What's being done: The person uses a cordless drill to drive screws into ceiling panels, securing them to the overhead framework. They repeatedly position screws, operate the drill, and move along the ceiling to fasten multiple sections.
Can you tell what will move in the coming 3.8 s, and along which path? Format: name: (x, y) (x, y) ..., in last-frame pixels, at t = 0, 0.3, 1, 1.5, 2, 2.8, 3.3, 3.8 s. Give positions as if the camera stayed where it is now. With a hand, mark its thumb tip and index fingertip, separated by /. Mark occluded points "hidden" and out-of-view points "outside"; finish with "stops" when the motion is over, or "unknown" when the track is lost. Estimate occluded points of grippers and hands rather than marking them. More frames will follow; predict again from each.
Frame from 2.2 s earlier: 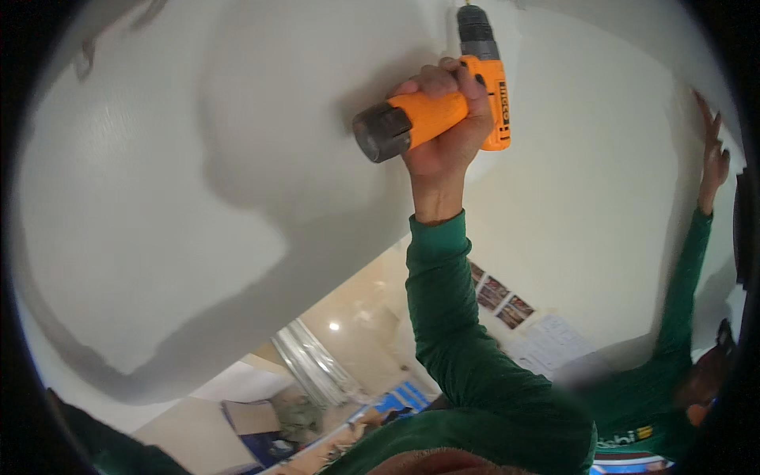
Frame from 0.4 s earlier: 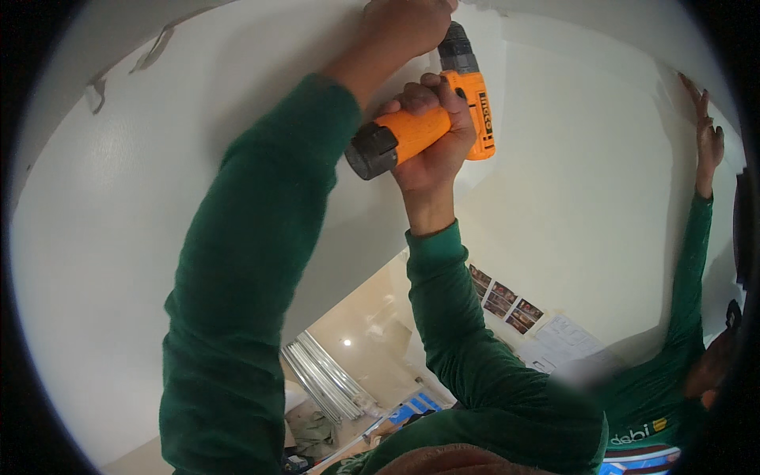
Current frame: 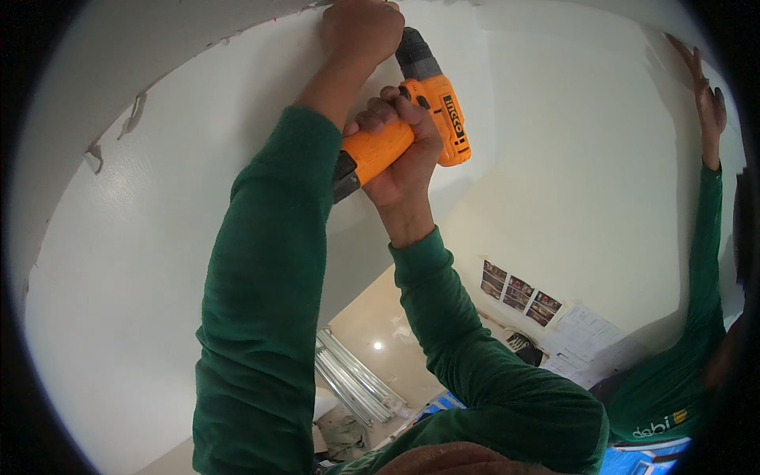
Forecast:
left hand: (389, 3)/(381, 12) (384, 10)/(380, 16) outside/(353, 5) (359, 4)/(368, 16) (363, 6)/(375, 14) unknown
right hand: (407, 102)/(397, 95) (407, 103)/(394, 95) (396, 120)/(385, 111) (384, 110)/(375, 103) (388, 111)/(378, 106) (385, 105)/(381, 108) (382, 103)/(378, 107) (389, 105)/(386, 109)

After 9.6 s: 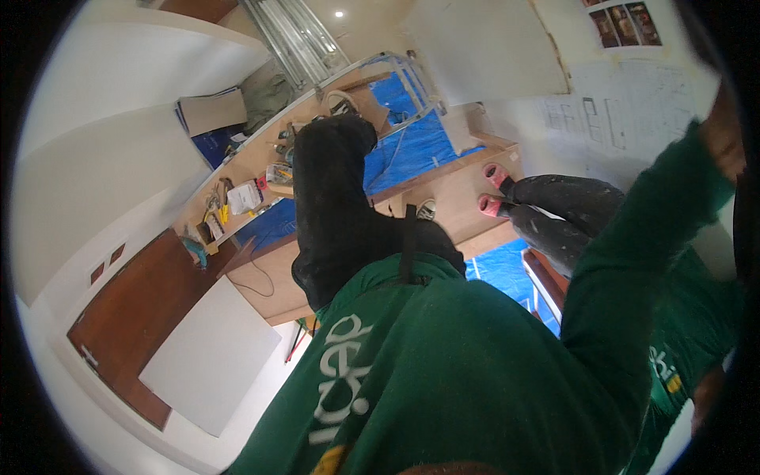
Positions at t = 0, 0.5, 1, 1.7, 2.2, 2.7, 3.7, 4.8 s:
orange cordless drill: hidden (540, 270) (535, 285) (429, 293) (403, 298) (410, 307) (410, 300) (396, 300)
left hand: (95, 98)/(81, 82) (301, 215)/(298, 204) (333, 267)/(323, 263) (228, 215)/(226, 216) (220, 194)/(217, 187) (243, 196)/(240, 188) stops

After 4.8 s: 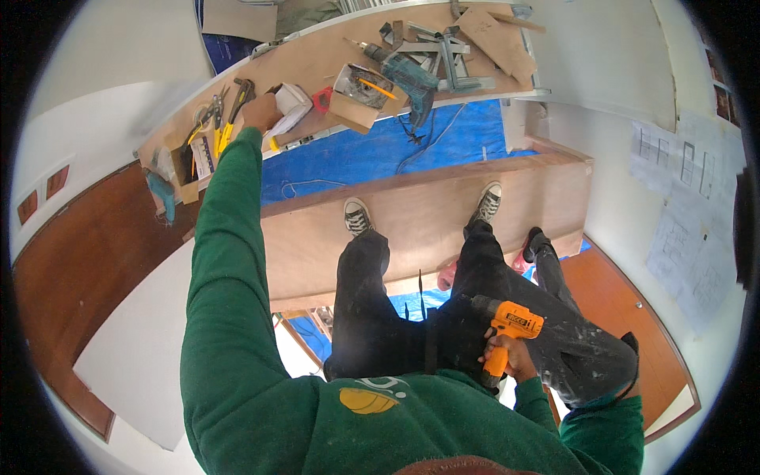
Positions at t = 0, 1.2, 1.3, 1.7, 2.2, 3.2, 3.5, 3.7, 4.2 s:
orange cordless drill: (508, 325) (513, 323) (513, 323) (516, 318) (522, 321) (569, 303) (700, 316) (712, 356) (685, 375)
small black screws: hidden (199, 120) (212, 116) hidden hidden (310, 132) (645, 302) (706, 353) hidden
left hand: (274, 112)/(270, 106) (201, 107)/(209, 108) (213, 105)/(220, 106) (271, 108)/(266, 107) (266, 101)/(265, 104) (309, 139)/(317, 146) (641, 312)/(637, 303) (706, 363)/(707, 338) (723, 315)/(720, 320)
right hand: (493, 340)/(489, 334) (500, 337)/(496, 333) (501, 337)/(497, 333) (503, 335)/(498, 331) (508, 336)/(503, 331) (549, 316)/(548, 303) (677, 340)/(689, 312) (695, 367)/(712, 347) (700, 358)/(712, 348)

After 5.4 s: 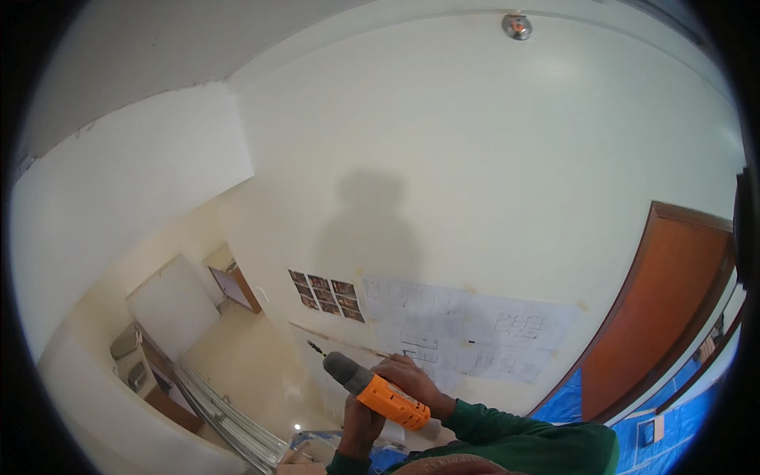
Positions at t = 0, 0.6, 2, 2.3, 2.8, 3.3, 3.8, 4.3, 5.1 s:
orange cordless drill: (380, 393) (478, 305) (584, 89) (552, 84) (497, 77) (484, 73) (478, 72) (461, 64) (475, 70)
left hand: (372, 383)/(380, 374) (375, 225)/(380, 225) outside outside outside outside outside outside/(471, 0) outside
right hand: (380, 391)/(370, 374) (437, 316)/(445, 301) (571, 74)/(567, 71) (539, 73)/(536, 71) (488, 64)/(484, 62) (475, 60)/(471, 58) (472, 58)/(467, 56) (450, 59)/(450, 59) (468, 58)/(465, 54)

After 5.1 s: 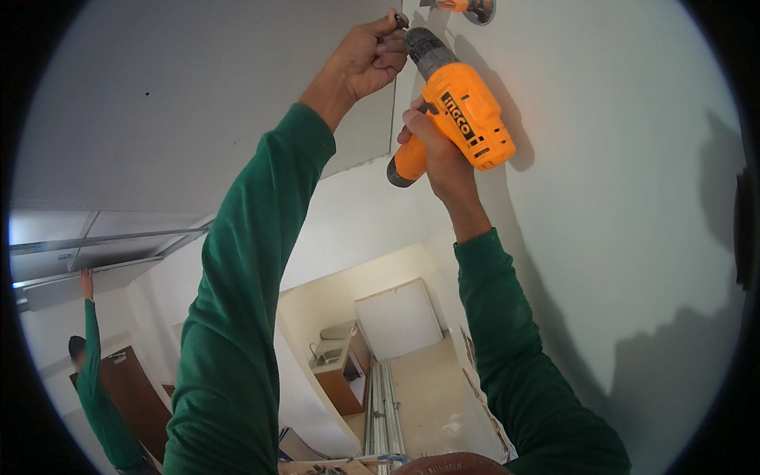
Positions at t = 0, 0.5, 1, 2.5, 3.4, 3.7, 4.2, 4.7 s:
orange cordless drill: (451, 113) (452, 94) (442, 84) (438, 89) (440, 86) (451, 85) (455, 80) (456, 80)
small black screws: (400, 20) (410, 2) outside (410, 1) outside hidden hidden hidden
left hand: (391, 11)/(402, 20) outside/(410, 7) outside/(420, 3) outside/(422, 10) outside/(412, 7) outside outside outside
right hand: (409, 115)/(416, 107) (401, 96)/(407, 90) (401, 86)/(412, 78) (403, 88)/(410, 82) (402, 87)/(410, 82) (414, 89)/(421, 84) (414, 85)/(423, 85) (420, 84)/(424, 84)

